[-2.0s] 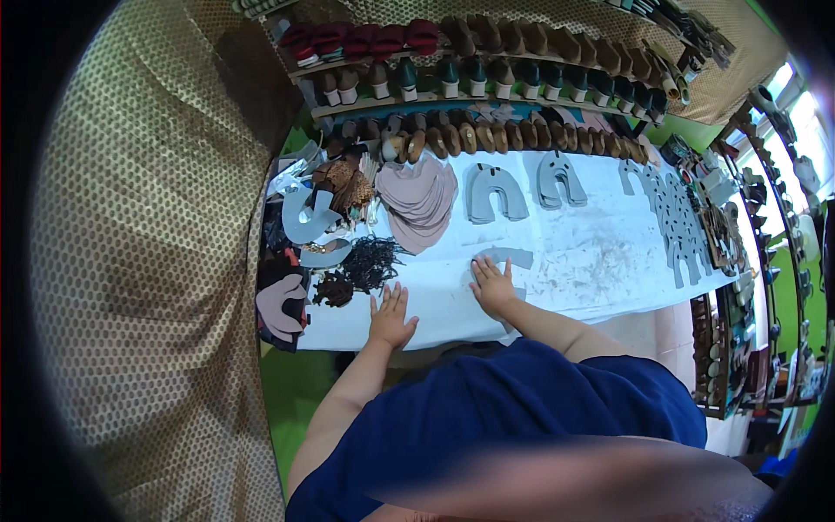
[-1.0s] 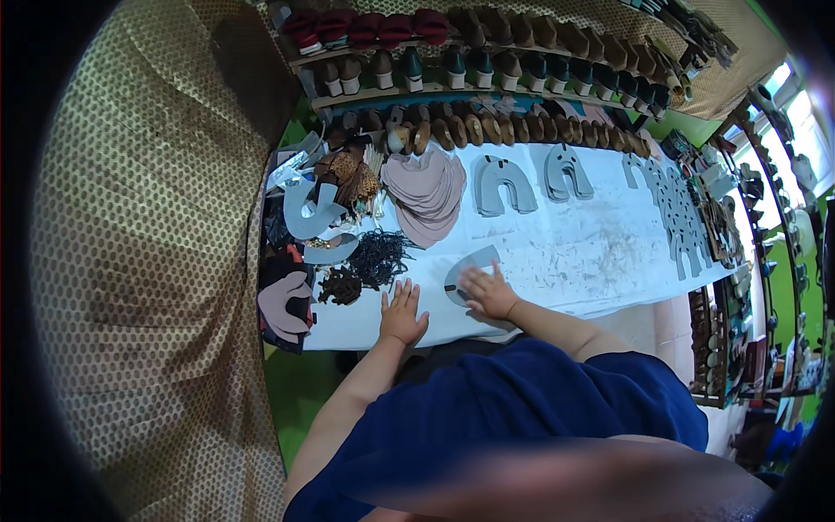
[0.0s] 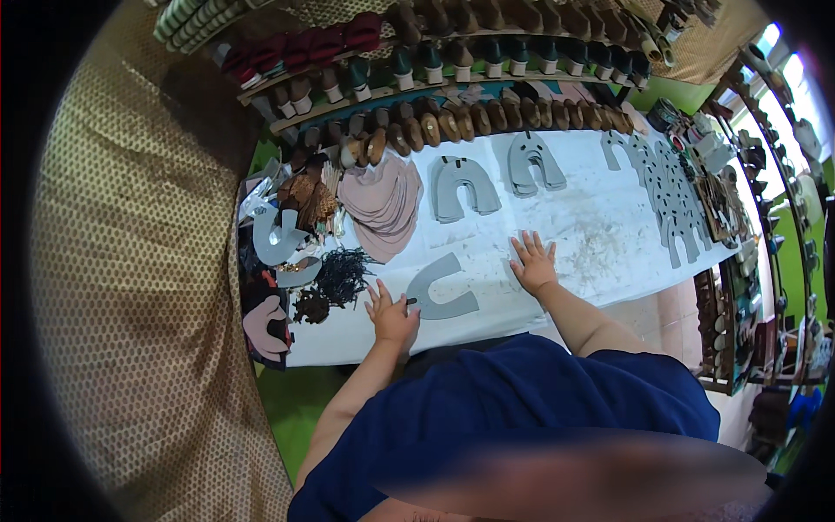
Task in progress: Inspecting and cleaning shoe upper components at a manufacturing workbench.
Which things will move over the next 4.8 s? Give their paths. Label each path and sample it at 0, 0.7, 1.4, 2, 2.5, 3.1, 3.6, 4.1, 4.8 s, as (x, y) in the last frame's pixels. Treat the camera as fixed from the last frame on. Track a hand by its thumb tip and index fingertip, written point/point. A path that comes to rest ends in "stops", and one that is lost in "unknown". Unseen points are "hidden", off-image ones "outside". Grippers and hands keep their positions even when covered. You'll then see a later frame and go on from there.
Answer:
grey U-shaped shoe upper: (434, 291) (474, 240) (429, 269) stops
left hand: (416, 312)/(407, 298) (471, 241)/(465, 244) (408, 279)/(399, 277) (438, 298)/(428, 263) (330, 318)/(312, 302) (328, 320)/(323, 314) (330, 316)/(327, 310) (340, 300)/(334, 300) (340, 295)/(335, 296)

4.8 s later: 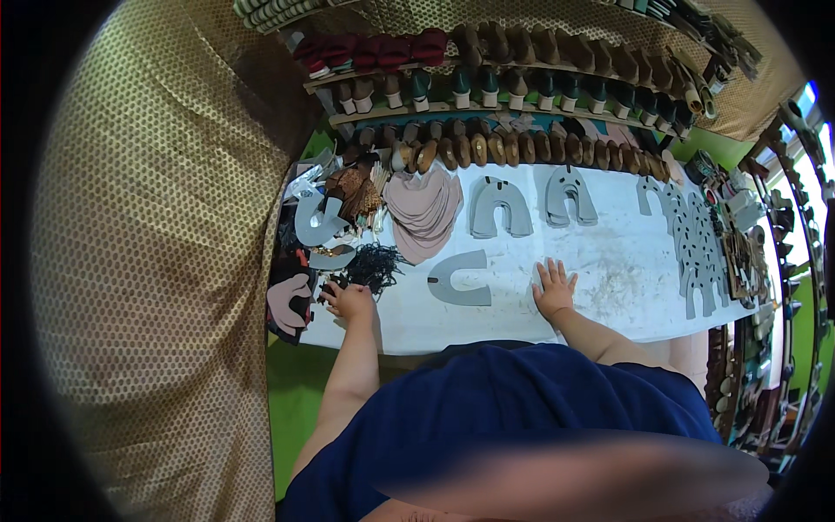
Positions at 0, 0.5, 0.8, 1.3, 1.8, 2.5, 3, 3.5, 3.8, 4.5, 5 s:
grey U-shaped shoe upper: (454, 281) (454, 281) (454, 281) (454, 290) (453, 289) (452, 287) (452, 286) (448, 285) (453, 281) (498, 288) (476, 297)
left hand: (365, 288)/(359, 288) (449, 269)/(449, 265) (446, 287)/(439, 278) (439, 308)/(425, 282) (438, 308)/(425, 281) unknown
right hand: (536, 288)/(540, 264) (464, 275)/(460, 264) (460, 277)/(459, 273) (453, 276)/(449, 275) (462, 284)/(452, 277) (451, 278)/(445, 272) (457, 277)/(452, 272) (456, 278)/(453, 271) (523, 280)/(524, 272) (555, 289)/(558, 283) (546, 284)/(548, 281)

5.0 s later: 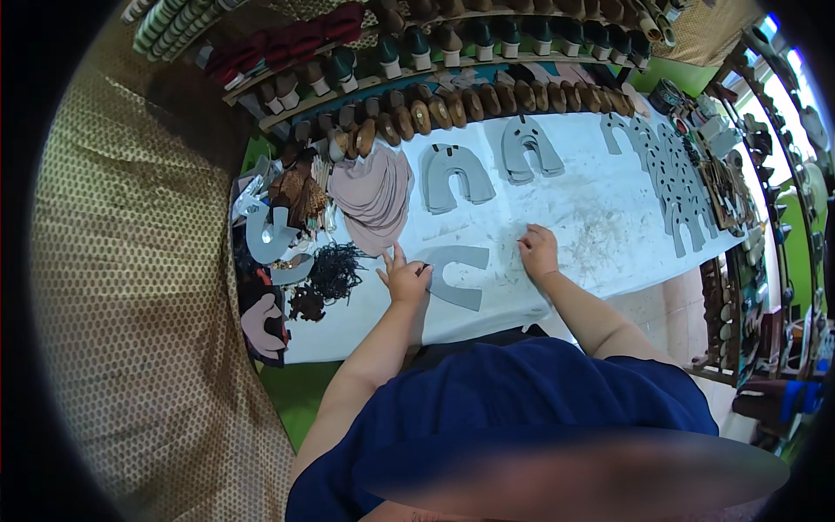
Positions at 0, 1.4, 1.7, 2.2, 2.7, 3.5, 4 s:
left hand: (431, 270)/(424, 272) (433, 272)/(425, 268) (434, 269)/(429, 270) (437, 265)/(437, 264) (439, 268)/(439, 262) (436, 265)/(437, 267) (433, 269)/(433, 270)
right hand: (521, 246)/(522, 243) (460, 273)/(448, 262) (459, 274)/(446, 261) (459, 274)/(448, 261) stops

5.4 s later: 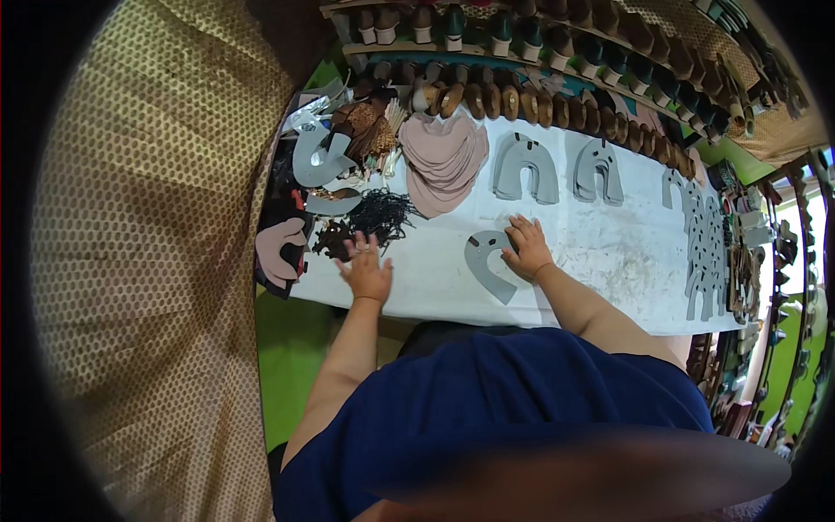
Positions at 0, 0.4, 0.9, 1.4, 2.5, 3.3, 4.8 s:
left hand: (388, 262)/(372, 237) (340, 252)/(334, 249) (349, 242)/(344, 241) (414, 242)/(411, 237) (335, 256)/(331, 249) (336, 239)/(334, 239) (457, 301)/(455, 259)

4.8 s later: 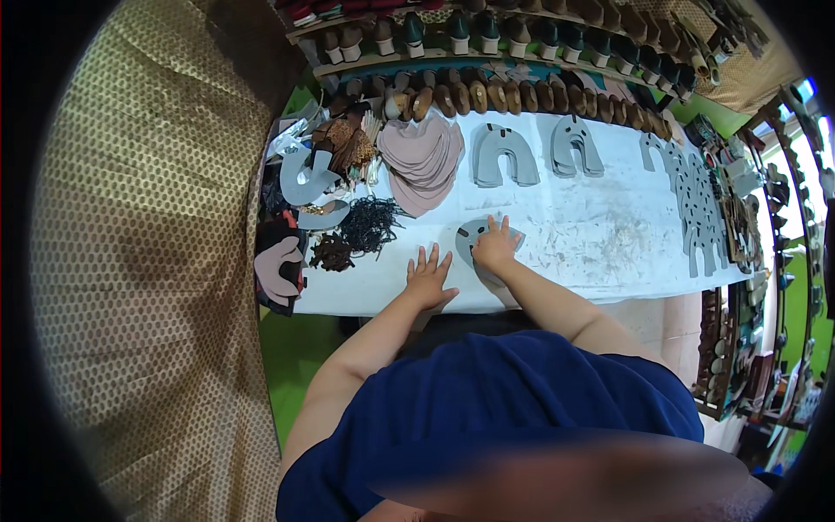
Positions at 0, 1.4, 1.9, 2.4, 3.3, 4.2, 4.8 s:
small dark fabric tab: (480, 230) (480, 230) hidden hidden hidden hidden (463, 237)
left hand: (457, 294)/(449, 254) (466, 249)/(457, 232) (465, 251)/(458, 244) (466, 253)/(458, 248) (460, 255)/(461, 255) (463, 247)/(458, 243) (449, 252)/(440, 247)
right hand: (478, 249)/(481, 247) (474, 273)/(472, 251) (474, 275)/(473, 251) (474, 273)/(473, 251) (483, 269)/(485, 267) (485, 266)/(484, 258) (494, 245)/(502, 227)

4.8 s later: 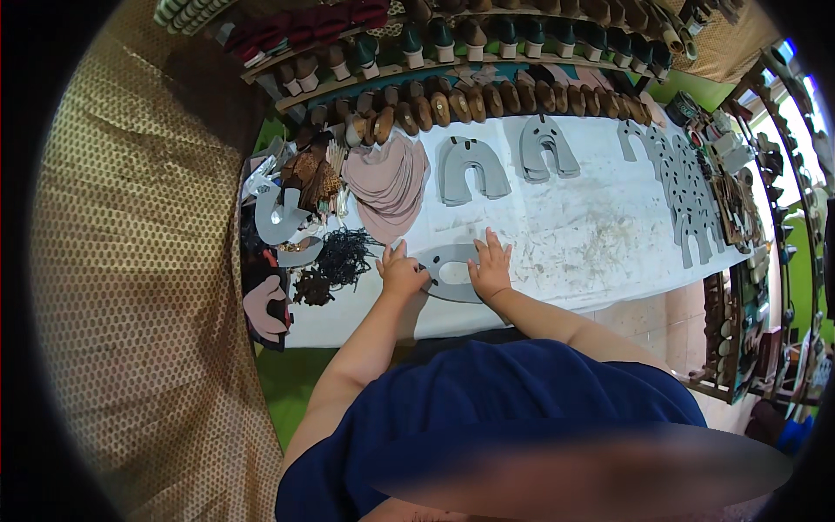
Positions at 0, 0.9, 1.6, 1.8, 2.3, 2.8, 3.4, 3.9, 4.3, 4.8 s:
grey U-shaped shoe upper: (447, 271) (441, 269) (445, 261) (443, 266) (442, 266) (441, 268) (441, 269) (440, 269) (437, 270) (465, 236)
left hand: (425, 275)/(417, 271) (364, 323)/(329, 308) (374, 327)/(338, 301) unknown
right hand: (471, 263)/(477, 243) (449, 304)/(437, 272) (437, 291)/(449, 279) (440, 276)/(448, 270) (442, 294)/(436, 282) (447, 294)/(431, 281) (443, 297)/(435, 281) (445, 300)/(431, 279) (429, 274)/(412, 262) (457, 235)/(450, 229)

